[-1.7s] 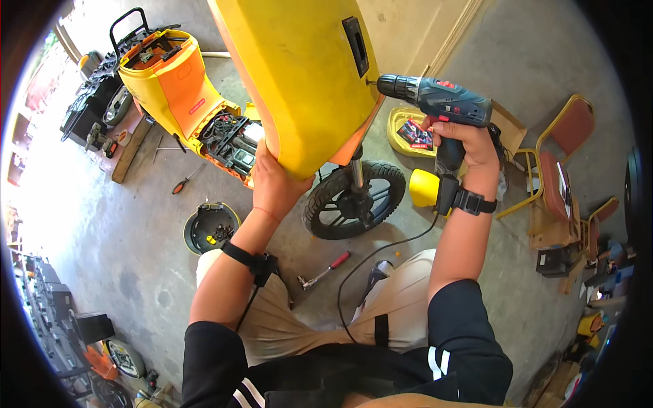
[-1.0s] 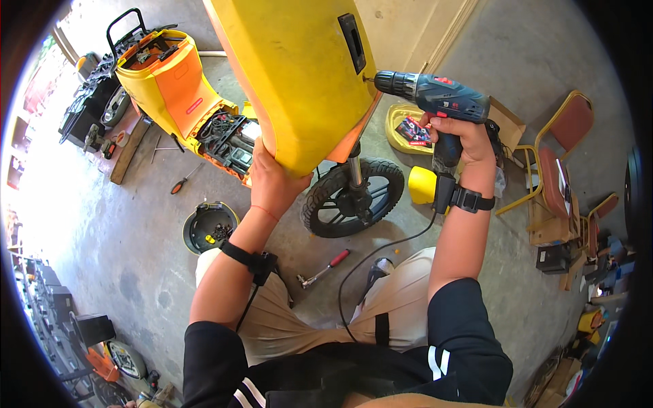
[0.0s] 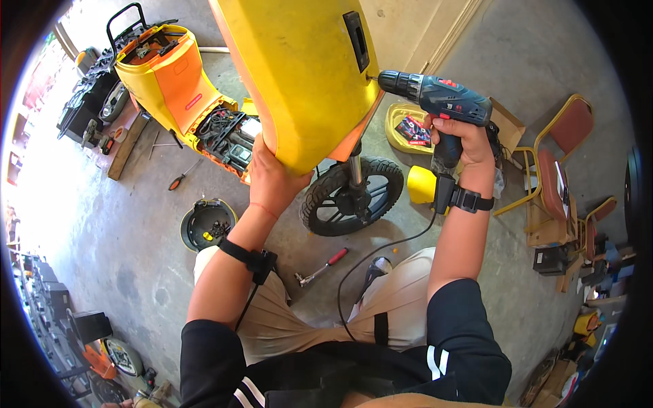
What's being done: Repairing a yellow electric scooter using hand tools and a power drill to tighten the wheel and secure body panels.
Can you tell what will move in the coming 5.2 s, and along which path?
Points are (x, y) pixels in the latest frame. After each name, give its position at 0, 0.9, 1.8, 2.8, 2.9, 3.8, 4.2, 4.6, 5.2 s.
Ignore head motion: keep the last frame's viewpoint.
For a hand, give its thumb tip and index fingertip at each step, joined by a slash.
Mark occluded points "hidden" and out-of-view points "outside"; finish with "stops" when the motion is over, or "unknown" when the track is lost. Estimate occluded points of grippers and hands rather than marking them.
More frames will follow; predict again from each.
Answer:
blue cordless power drill: (447, 103) (447, 107) (372, 279) (384, 267) (383, 265) (379, 235) (376, 237) (445, 171) (448, 110)
right hand: (436, 122)/(434, 107) (436, 128)/(428, 111) (382, 272)/(368, 250) (373, 266)/(376, 241) (371, 266)/(374, 238) (370, 243)/(391, 215) (366, 240)/(389, 218) (425, 192)/(425, 173) (439, 133)/(432, 109)

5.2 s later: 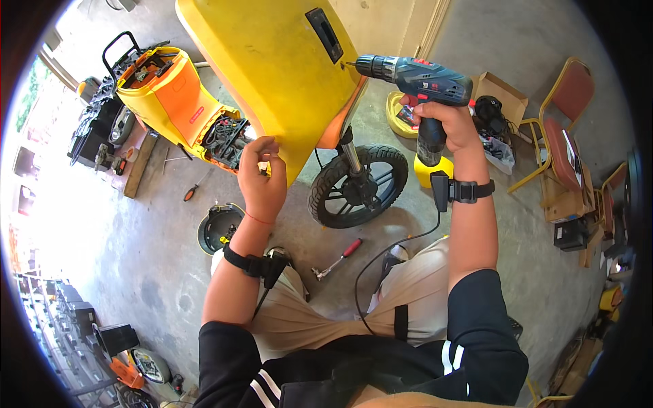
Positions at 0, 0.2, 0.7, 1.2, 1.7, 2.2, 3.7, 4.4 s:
blue cordless power drill: (426, 84) (424, 85) (424, 80) (426, 69) stops
left hand: (271, 156)/(269, 139) (273, 154)/(272, 138) (276, 149)/(270, 133) (275, 143)/(245, 101) (280, 140)/(245, 104) (279, 140)/(246, 104) (283, 136)/(250, 103) (283, 134)/(251, 104)
right hand: (420, 108)/(411, 86) (418, 108)/(409, 89) (421, 104)/(409, 83) (425, 93)/(412, 81) (426, 92)/(412, 78) (426, 95)/(411, 82) (432, 93)/(421, 89) (432, 88)/(421, 88)

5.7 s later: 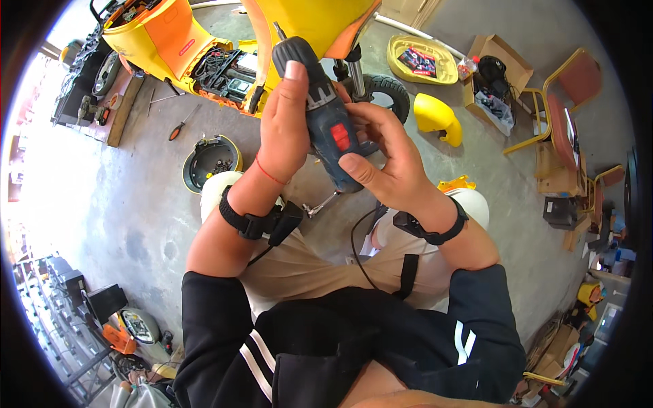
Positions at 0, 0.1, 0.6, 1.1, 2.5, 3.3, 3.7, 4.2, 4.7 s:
blue cordless power drill: (331, 128) (331, 125) (334, 141) (342, 122) (353, 134) (351, 127) (348, 116) (344, 117) (376, 122)
left hand: (287, 62)/(337, 90) (284, 63)/(338, 88) (309, 90)/(351, 98) (328, 75)/(347, 87) (349, 113)/(363, 95) (337, 95)/(352, 92) (331, 80)/(350, 89) (319, 76)/(341, 85) (335, 93)/(360, 74)
right hand: (339, 174)/(349, 105) (331, 178)/(355, 108) (341, 177)/(345, 119) (340, 153)/(359, 99) (357, 165)/(362, 115) (353, 163)/(355, 110) (355, 149)/(366, 100) (348, 149)/(361, 104) (350, 163)/(344, 127)

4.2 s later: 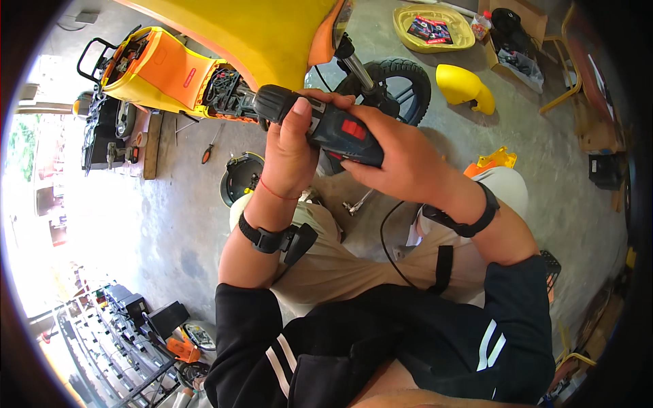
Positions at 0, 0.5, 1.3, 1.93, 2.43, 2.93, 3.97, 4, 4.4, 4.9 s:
blue cordless power drill: (340, 132) (373, 132) (439, 17) outside outside outside outside outside outside outside
left hand: (296, 98)/(329, 96) (305, 124)/(343, 80) (323, 128)/(323, 97) (330, 122)/(330, 103) (352, 128)/(351, 110) (370, 125)/(372, 107) (358, 139)/(358, 116) (360, 139)/(360, 115) (361, 136)/(361, 113) (341, 128)/(341, 111)
right hand: (354, 163)/(356, 112) (358, 179)/(346, 140) (433, 54)/(414, 25) (417, 20)/outside outside outside outside outside (416, 21)/outside (411, 24)/outside

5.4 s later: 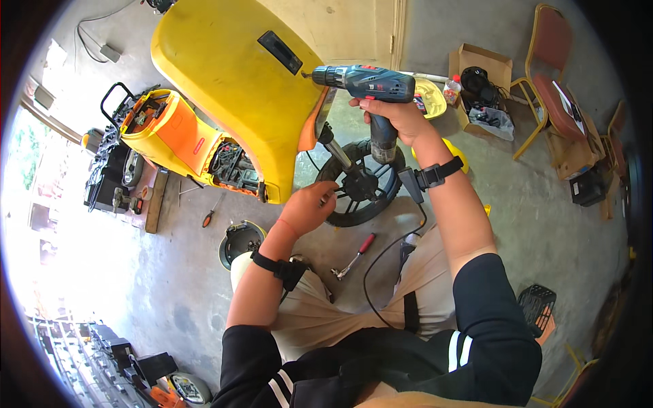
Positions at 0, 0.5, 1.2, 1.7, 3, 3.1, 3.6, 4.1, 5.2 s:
blue cordless power drill: (375, 87) (389, 87) (354, 226) (332, 199) (325, 199) (321, 201) (320, 197) (333, 221) (381, 128)
left hand: (334, 197)/(334, 187) (313, 178)/(303, 157) (345, 259)/(344, 240) (309, 204)/(300, 190) (302, 206)/(296, 195) (300, 203)/(293, 193) (295, 197)/(290, 186) (317, 224)/(311, 210) (284, 194)/(264, 175)
right hand: (365, 106)/(358, 89) (385, 114)/(370, 86) (373, 233)/(353, 225) (333, 229)/(328, 219) (330, 227)/(327, 216) (326, 227)/(324, 216) (327, 230)/(324, 220) (354, 228)/(340, 214) (380, 159)/(365, 134)

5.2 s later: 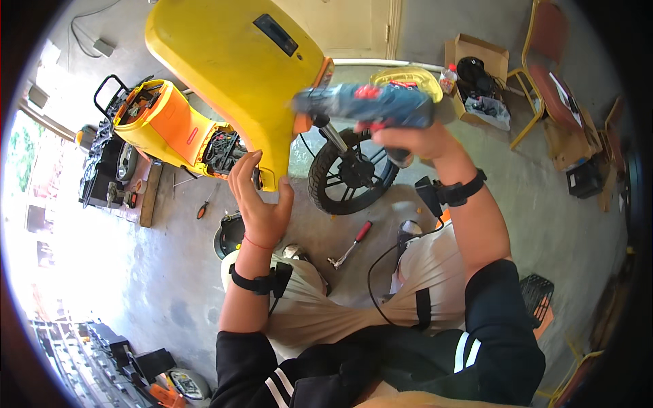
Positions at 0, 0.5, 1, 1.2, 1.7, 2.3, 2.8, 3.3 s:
blue cordless power drill: (380, 108) (383, 59) (378, 57) stops
left hand: (280, 178)/(258, 157) (277, 172)/(271, 157) (270, 165)/(267, 153) (270, 164)/(268, 151) stops
right hand: (379, 139)/(364, 114) (381, 79)/(367, 62) (378, 77)/(364, 60) (374, 73)/(362, 59) (366, 47)/(358, 60) (362, 55)/(357, 61) (362, 58)/(360, 60) (369, 64)/(361, 66)

